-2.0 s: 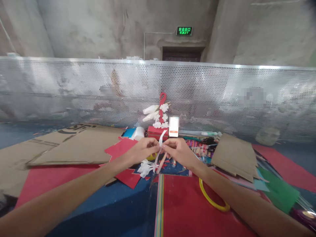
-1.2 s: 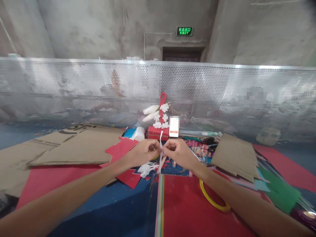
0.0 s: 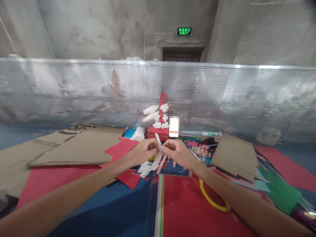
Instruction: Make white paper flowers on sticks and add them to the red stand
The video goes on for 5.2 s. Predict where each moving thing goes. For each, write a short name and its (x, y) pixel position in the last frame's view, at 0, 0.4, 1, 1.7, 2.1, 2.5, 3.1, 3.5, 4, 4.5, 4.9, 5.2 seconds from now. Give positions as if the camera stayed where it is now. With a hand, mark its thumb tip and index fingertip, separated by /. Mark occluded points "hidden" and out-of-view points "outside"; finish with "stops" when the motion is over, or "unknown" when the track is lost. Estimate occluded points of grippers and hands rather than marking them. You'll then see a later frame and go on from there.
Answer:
white paper strip: (160, 149) (160, 150) (156, 152) (157, 150) (159, 147) (151, 142) (146, 141) (152, 145) (154, 148) (158, 150) (158, 147) (159, 155)
white paper strip: hidden hidden hidden hidden hidden (166, 144) (179, 140) (180, 154) (175, 157) (180, 170) stops
left hand: (160, 149)/(157, 152) (162, 149)/(159, 152) (161, 154)/(158, 152) (159, 153)/(160, 154) (159, 150)/(159, 152) (149, 142)/(149, 142) (151, 138)/(147, 143) (156, 143)/(154, 143) (158, 144)/(157, 147) (161, 145)/(159, 146) (159, 146)/(159, 143) (162, 157)/(163, 154)
right hand: (162, 150)/(163, 153) (163, 151)/(163, 152) (163, 151)/(163, 152) (164, 153)/(164, 150) (163, 151)/(164, 150) (171, 147)/(171, 146) (178, 135)/(179, 138) (174, 149)/(175, 150) (176, 150)/(173, 147) (159, 153)/(159, 149) (163, 149)/(163, 151) (160, 158)/(161, 159)

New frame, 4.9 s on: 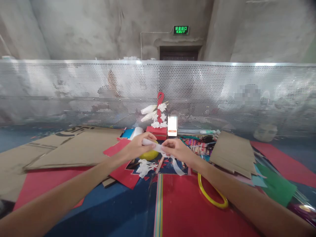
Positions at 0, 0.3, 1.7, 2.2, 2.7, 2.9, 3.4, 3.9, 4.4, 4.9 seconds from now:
white paper strip: (156, 147) (157, 155) (163, 153) (161, 150) (163, 146) (163, 146) (158, 151) (154, 152) (156, 152) (157, 154)
left hand: (157, 146)/(157, 142) (159, 156)/(161, 154) (159, 157)/(155, 158) (158, 158)/(155, 157) (161, 155)/(160, 150) (161, 155)/(164, 149) (159, 148)/(159, 148) (159, 147)/(158, 144) (158, 146)/(157, 147) (154, 148)/(158, 147)
right hand: (161, 149)/(161, 151) (158, 157)/(159, 158) (159, 154)/(158, 155) (161, 149)/(161, 151) (162, 145)/(163, 146) (162, 146)/(163, 145) (161, 155)/(159, 139) (157, 155)/(158, 152) (156, 156)/(156, 156) (159, 156)/(159, 159)

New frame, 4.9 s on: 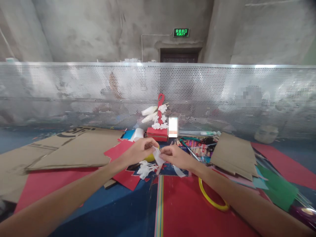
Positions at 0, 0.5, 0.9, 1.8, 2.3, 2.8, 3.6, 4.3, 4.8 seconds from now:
left hand: (155, 149)/(158, 148) (156, 150)/(158, 151) (156, 150)/(159, 151) (161, 156)/(157, 156) (161, 153)/(157, 154) (161, 151)/(157, 153) stops
right hand: (159, 157)/(160, 160) (159, 157)/(162, 161) (160, 157)/(161, 159) (159, 163)/(158, 157) (160, 152)/(160, 155) (161, 149)/(160, 152) (161, 149)/(161, 153) (160, 150)/(160, 151) (161, 149)/(167, 162)

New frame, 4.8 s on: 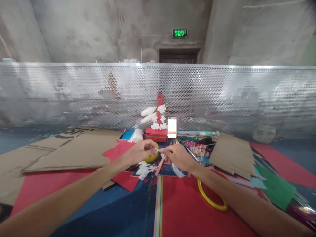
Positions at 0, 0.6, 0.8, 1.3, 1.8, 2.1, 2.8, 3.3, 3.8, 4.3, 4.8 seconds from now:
white paper strip: (159, 151) (159, 152) (159, 152) (158, 151) (160, 151) (159, 151) (160, 152) (158, 152) (153, 161) (149, 167) hidden
white paper strip: (177, 170) (177, 170) (177, 170) (177, 170) (177, 170) (177, 170) (177, 170) (177, 170) (177, 170) (177, 171) (167, 155)
left hand: (159, 151)/(156, 153) (159, 152)/(157, 154) (159, 152)/(157, 154) (159, 150)/(155, 153) (160, 151)/(157, 154) (160, 150)/(156, 153) (159, 151)/(157, 154) (158, 151)/(156, 153) (153, 159)/(152, 161) (144, 162)/(143, 162) (156, 156)/(155, 156)
right hand: (160, 149)/(166, 162) (160, 152)/(161, 153) (161, 151)/(161, 155) (161, 149)/(161, 150) (162, 146)/(168, 155) (161, 149)/(164, 155) (162, 147)/(165, 156) (163, 149)/(164, 154) (162, 153)/(165, 156) (171, 160)/(168, 156) (166, 150)/(164, 147)

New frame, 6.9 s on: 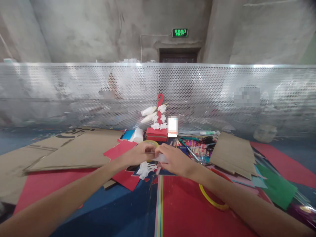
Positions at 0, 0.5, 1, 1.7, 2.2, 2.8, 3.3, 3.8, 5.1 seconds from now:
white paper strip: (161, 157) (160, 155) (161, 153) (164, 150) (161, 154) (156, 148) (156, 154) (158, 156) (159, 154)
left hand: (160, 155)/(157, 158) (161, 154)/(157, 157) (158, 158)/(156, 159) (161, 159)/(164, 154) (160, 155)/(160, 155) (158, 149)/(156, 146) (157, 148)/(159, 145) (157, 149)/(158, 149) (156, 151)/(158, 154)
right hand: (161, 163)/(157, 157) (159, 155)/(159, 155) (162, 149)/(161, 151) (163, 148)/(163, 150) (162, 157)/(160, 146) (159, 155)/(156, 145) (158, 157)/(159, 160) (161, 153)/(161, 159) (161, 155)/(161, 157)

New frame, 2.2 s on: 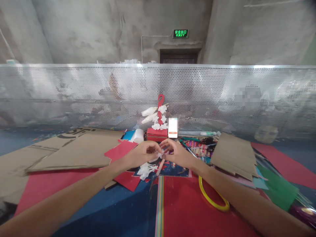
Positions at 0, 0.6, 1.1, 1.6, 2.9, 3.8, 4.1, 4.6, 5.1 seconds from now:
white paper strip: (161, 154) (156, 149) (156, 155) (158, 156) (159, 154) (161, 155) (159, 152) stops
left hand: (161, 155)/(161, 155) (158, 149)/(156, 147) (158, 148)/(159, 145) (157, 149)/(158, 150) (157, 152)/(158, 154) (162, 155)/(155, 159) (161, 153)/(154, 157) (161, 152)/(156, 156) (163, 152)/(158, 158)
right hand: (162, 157)/(160, 147) (159, 155)/(156, 146) (159, 158)/(159, 160) (161, 154)/(161, 160) (161, 156)/(161, 158) (160, 157)/(159, 156) (160, 152)/(158, 155) (161, 150)/(159, 151) (161, 150)/(162, 153)

